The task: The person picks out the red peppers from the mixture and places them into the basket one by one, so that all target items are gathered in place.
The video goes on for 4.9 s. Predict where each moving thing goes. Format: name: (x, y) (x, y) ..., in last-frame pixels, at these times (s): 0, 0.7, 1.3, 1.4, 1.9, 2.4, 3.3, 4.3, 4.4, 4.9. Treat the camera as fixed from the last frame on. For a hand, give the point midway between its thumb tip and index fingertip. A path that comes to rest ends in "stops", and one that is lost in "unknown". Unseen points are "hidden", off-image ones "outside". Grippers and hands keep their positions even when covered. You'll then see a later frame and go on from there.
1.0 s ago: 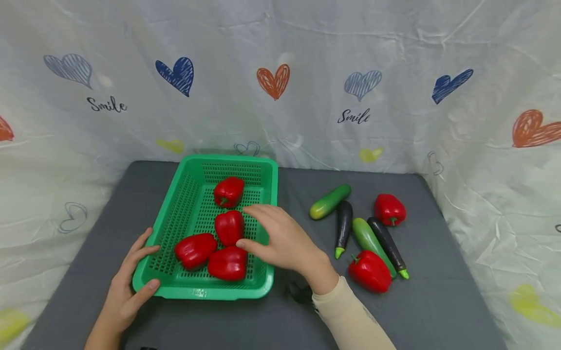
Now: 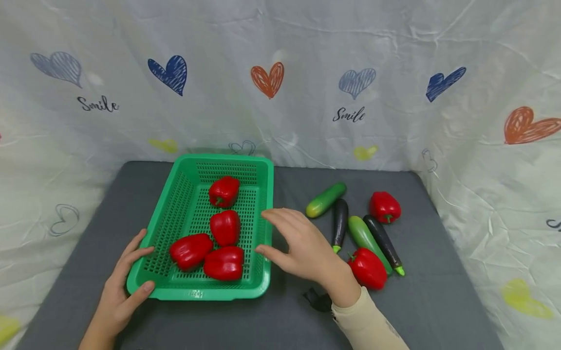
right hand: (256, 233) (277, 237) (292, 240) (294, 241) (302, 244) (311, 247) (327, 252) (343, 258) (345, 258) (351, 259)

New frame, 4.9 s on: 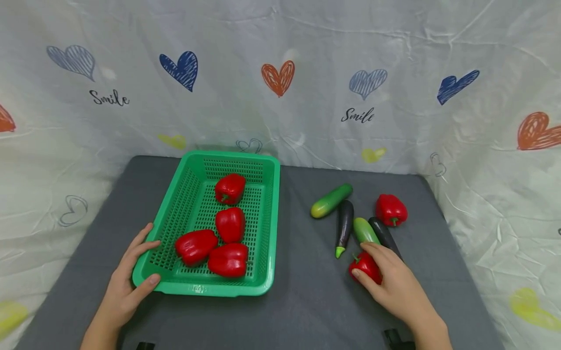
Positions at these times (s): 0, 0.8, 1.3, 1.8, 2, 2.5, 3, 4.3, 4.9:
red bell pepper: (368, 269) (367, 270) (364, 266) (357, 256) (353, 251) (341, 243) (330, 235) (297, 209) (284, 198)
right hand: (355, 261) (357, 263) (355, 259) (349, 249) (344, 247) (332, 239) (321, 232) (286, 205) (272, 194)

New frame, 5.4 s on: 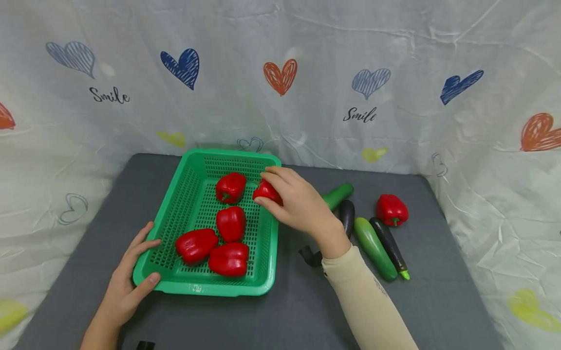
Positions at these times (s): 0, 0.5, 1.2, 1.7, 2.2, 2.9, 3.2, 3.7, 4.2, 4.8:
red bell pepper: (270, 193) (256, 192) (248, 196) (250, 200) stops
right hand: (256, 190) (243, 189) (239, 195) (247, 198) (252, 198) (265, 199) (286, 198) (331, 185) (363, 180) (384, 181)

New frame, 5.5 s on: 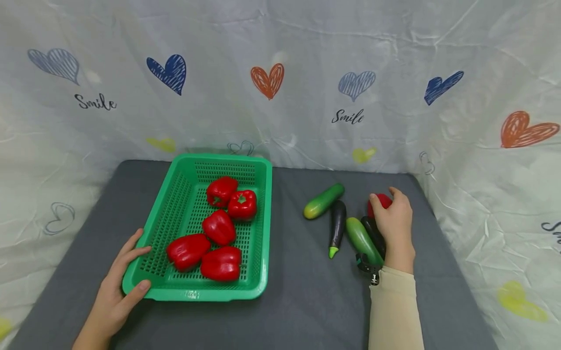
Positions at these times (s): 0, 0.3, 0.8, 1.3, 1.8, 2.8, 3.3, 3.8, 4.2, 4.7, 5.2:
red bell pepper: (380, 207) (382, 207) (382, 208) (381, 206) (378, 199) (361, 189) (355, 190) (340, 189) (330, 190) (309, 195) (292, 200)
right hand: (382, 191) (381, 196) (382, 199) (381, 195) (377, 189) (357, 183) (348, 183) (333, 184) (323, 186) (303, 192) (285, 200)

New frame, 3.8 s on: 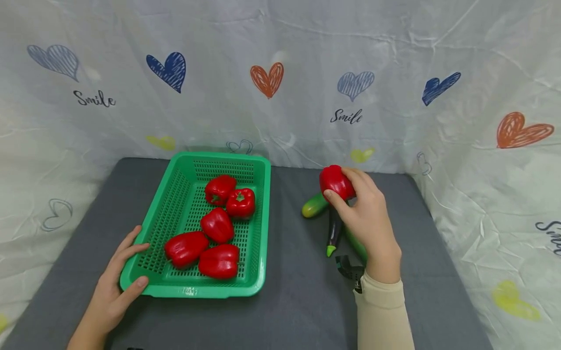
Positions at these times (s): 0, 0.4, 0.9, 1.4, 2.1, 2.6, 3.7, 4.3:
red bell pepper: (337, 184) (327, 185) (308, 189) (291, 194) (270, 203) (255, 209) (240, 219) (238, 227)
right hand: (331, 183) (321, 185) (301, 190) (283, 198) (262, 206) (248, 212) (232, 222) (234, 224)

